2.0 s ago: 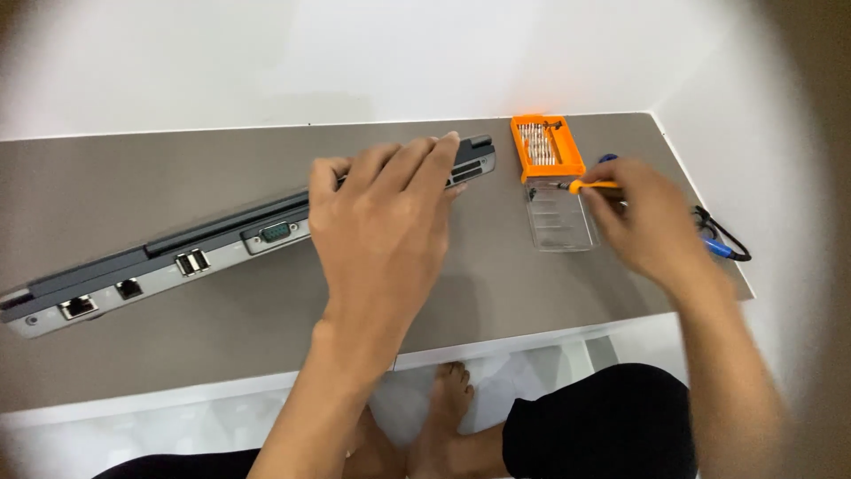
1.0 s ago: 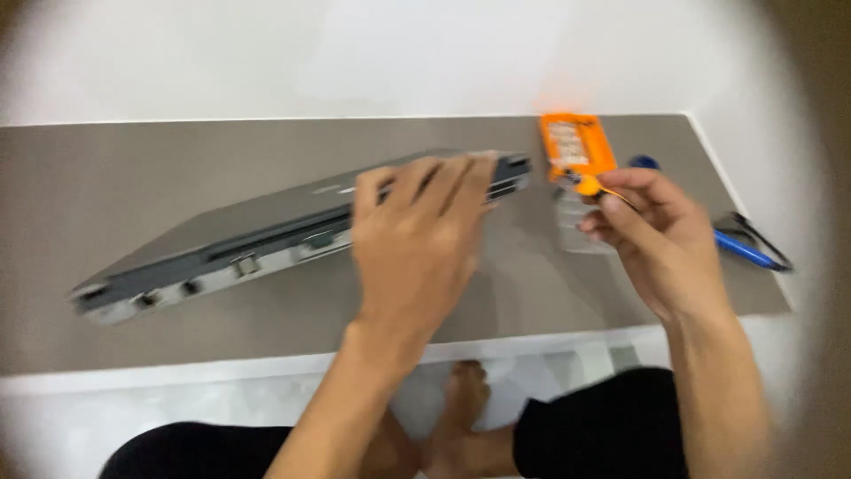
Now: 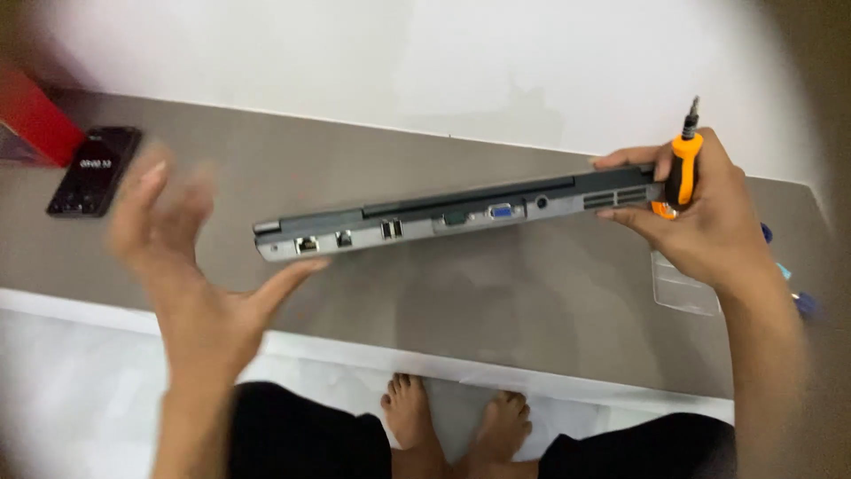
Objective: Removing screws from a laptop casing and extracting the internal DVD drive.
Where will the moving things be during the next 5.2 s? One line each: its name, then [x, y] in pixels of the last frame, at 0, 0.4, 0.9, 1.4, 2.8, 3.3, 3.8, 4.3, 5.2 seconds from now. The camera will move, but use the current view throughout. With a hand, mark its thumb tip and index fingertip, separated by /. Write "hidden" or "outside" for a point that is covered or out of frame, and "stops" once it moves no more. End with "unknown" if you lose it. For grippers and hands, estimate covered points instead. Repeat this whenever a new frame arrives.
gray laptop: [459, 213] [474, 220] [464, 236] [560, 232] [581, 201] [584, 204] [583, 204] stops
orange and black screwdriver: [686, 153] [709, 151] [622, 183] outside outside outside outside outside outside
left hand: [320, 268]/[158, 172] [316, 253]/[330, 204] [363, 263]/[419, 221] [506, 185]/[595, 171] [436, 214]/[454, 177] [438, 221]/[455, 183] [439, 220]/[455, 184] [439, 211]/[455, 179] [442, 206]/[458, 175]
right hand: [604, 212]/[668, 174] [621, 207]/[677, 174] [618, 187]/[610, 201] [661, 282]/[796, 268] [677, 231]/outside [708, 239]/[848, 213] [691, 237]/[831, 199] [763, 240]/outside [795, 265]/outside

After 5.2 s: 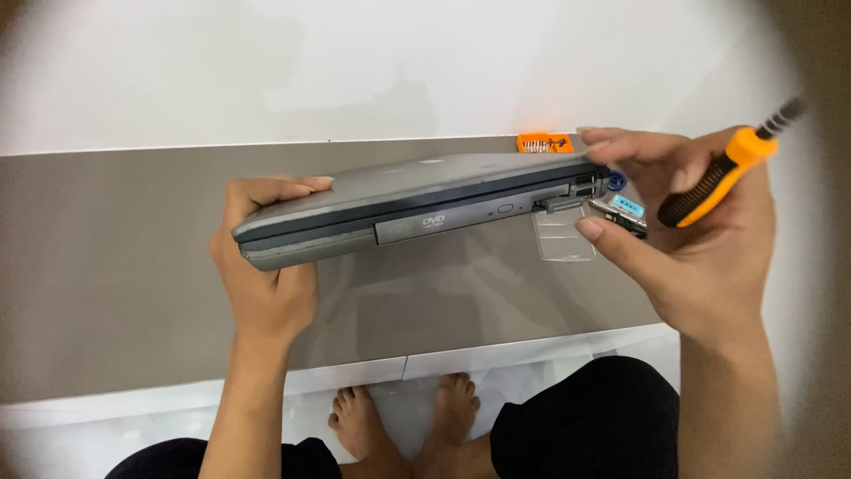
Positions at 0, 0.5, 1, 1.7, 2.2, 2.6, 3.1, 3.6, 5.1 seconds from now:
gray laptop: [423, 200] [412, 175] [395, 177] [412, 177] [411, 183] [419, 178] [416, 181] [419, 170] [406, 221]
orange and black screwdriver: [739, 157] [689, 163] [488, 42] [540, 37] [489, 94] [502, 93] [498, 114] [521, 52] [608, 154]
left hand: [291, 228]/[299, 194] [289, 207]/[296, 173] [277, 209]/[286, 176] [282, 210]/[292, 177] [284, 208]/[289, 182] [288, 223]/[296, 179] [288, 222]/[295, 178] [286, 215]/[293, 176] [339, 270]/[352, 231]
right hand: [590, 221]/[677, 186] [573, 164]/[654, 180] [471, 184]/[517, 126] [507, 176]/[571, 114] [513, 174]/[547, 115] [510, 158]/[565, 117] [508, 157]/[555, 118] [503, 159]/[566, 107] [493, 212]/[497, 162]

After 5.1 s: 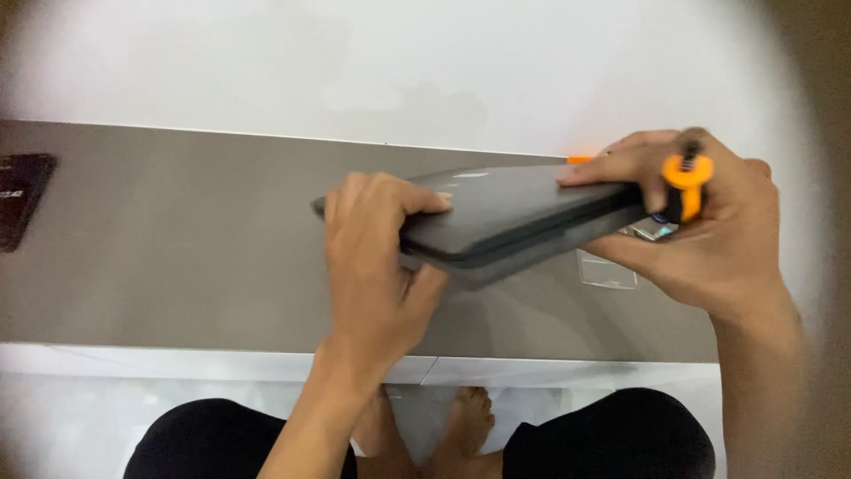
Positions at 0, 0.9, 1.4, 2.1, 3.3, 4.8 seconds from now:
gray laptop: [485, 216] [461, 229] [466, 216] [457, 207] [463, 218] [485, 202]
orange and black screwdriver: [687, 176] [599, 198] [595, 176] [660, 189] [672, 172] [676, 194]
left hand: [422, 252]/[440, 218] [307, 231]/[304, 199] [358, 253]/[297, 210] [368, 248]/[309, 210] [332, 264]/[322, 224] [379, 210]/[425, 191]
right hand: [563, 219]/[577, 172] [539, 248]/[579, 220] [543, 212]/[541, 180] [597, 198]/[642, 189] [576, 194]/[643, 181] [599, 227]/[633, 213]

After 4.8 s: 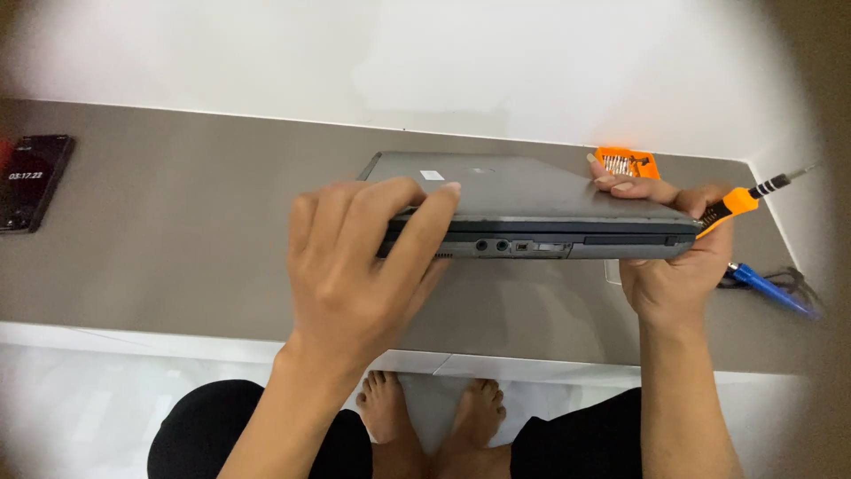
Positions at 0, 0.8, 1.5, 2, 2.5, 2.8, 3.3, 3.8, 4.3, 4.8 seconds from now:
gray laptop: [512, 206] [533, 195] [529, 198] [523, 195] [520, 192] [529, 193] [525, 189] [534, 183] [531, 201] [530, 198]
orange and black screwdriver: [738, 202] [777, 189] [738, 184] [740, 179] [715, 132] [736, 147] [758, 166] [814, 189] [635, 301] [643, 314]
left hand: [392, 214]/[445, 195] [415, 230]/[405, 182] [420, 233]/[420, 188] [414, 244]/[417, 186] [415, 242]/[421, 186] [420, 249]/[428, 184] [414, 234]/[421, 178] [426, 225]/[425, 173] [425, 246]/[433, 204] [435, 234]/[430, 195]
right hand: [641, 236]/[681, 221] [656, 235]/[716, 208] [600, 231]/[676, 212] [600, 225]/[680, 203] [598, 227]/[679, 186] [609, 222]/[694, 191] [633, 214]/[709, 204] [810, 212]/[735, 226] [643, 321]/[627, 264] [630, 325]/[628, 278]

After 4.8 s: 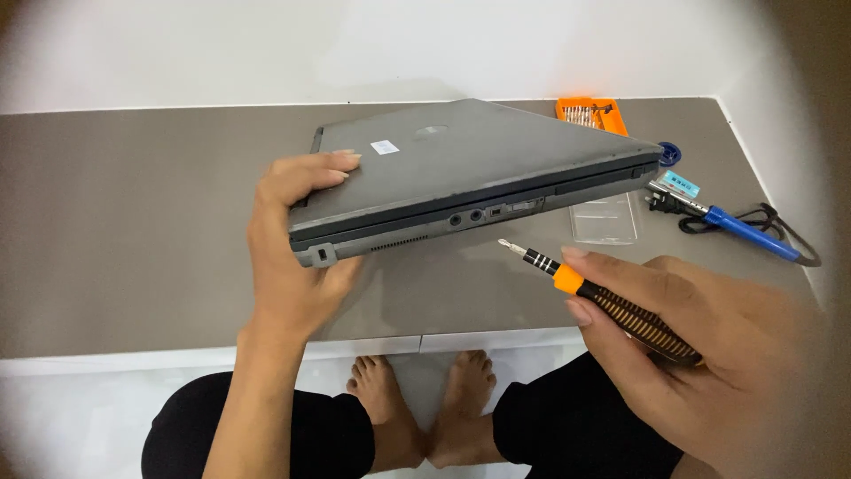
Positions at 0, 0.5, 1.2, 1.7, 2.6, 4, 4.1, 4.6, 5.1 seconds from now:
gray laptop: [459, 170] [460, 163] [442, 165] [446, 171] [332, 106] [385, 223] [388, 228] [387, 237] [382, 237]
orange and black screwdriver: [592, 293] [551, 260] [510, 260] [601, 274] [688, 117] [529, 235] [524, 249] [536, 257] [443, 219]
left hand: [357, 225]/[336, 182] [345, 233]/[335, 172] [350, 241]/[343, 184] [352, 244]/[344, 186] [189, 126]/[102, 51] [337, 138]/[320, 153] [352, 144]/[335, 152] [362, 147]/[347, 167] [364, 152]/[349, 150]
right hand: [579, 306]/[572, 253] [546, 252]/[532, 222] [499, 250]/[522, 254] [571, 268]/[562, 240] [634, 130]/[629, 80] [498, 224]/[507, 228] [497, 237]/[504, 254] [500, 252]/[516, 296] [408, 248]/[448, 223]

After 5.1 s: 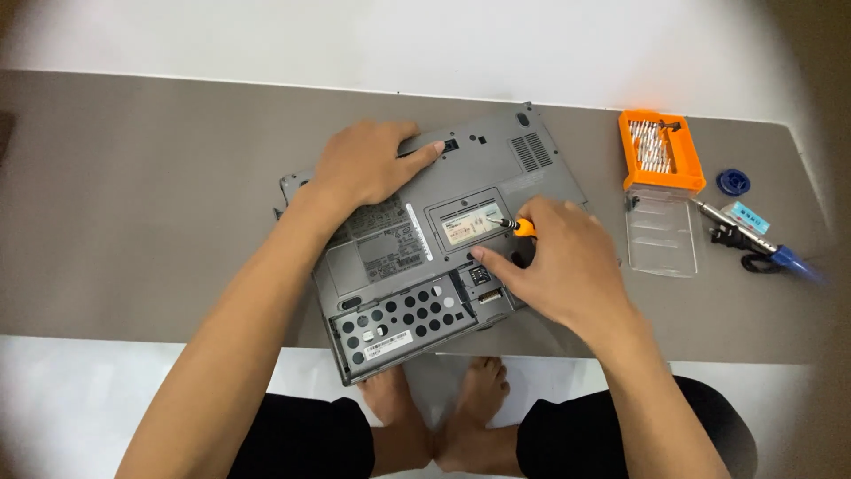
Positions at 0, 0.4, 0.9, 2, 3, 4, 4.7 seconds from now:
gray laptop: [445, 237] [445, 234] [441, 235] [439, 242] [421, 240] [426, 229] [433, 230]
orange and black screwdriver: [523, 228] [520, 223] [520, 222] [516, 222] [463, 317] [496, 327] [507, 336]
left hand: [443, 145]/[418, 139] [441, 144]/[418, 138] [433, 146]/[417, 138] [413, 193]/[406, 149] [319, 351]/[279, 291] [363, 347]/[363, 310] [372, 348]/[368, 314]
right hand: [483, 255]/[524, 231] [486, 248]/[514, 230] [483, 247]/[515, 229] [482, 248]/[509, 236] [409, 317]/[416, 281] [471, 324]/[458, 316] [474, 326]/[462, 317]

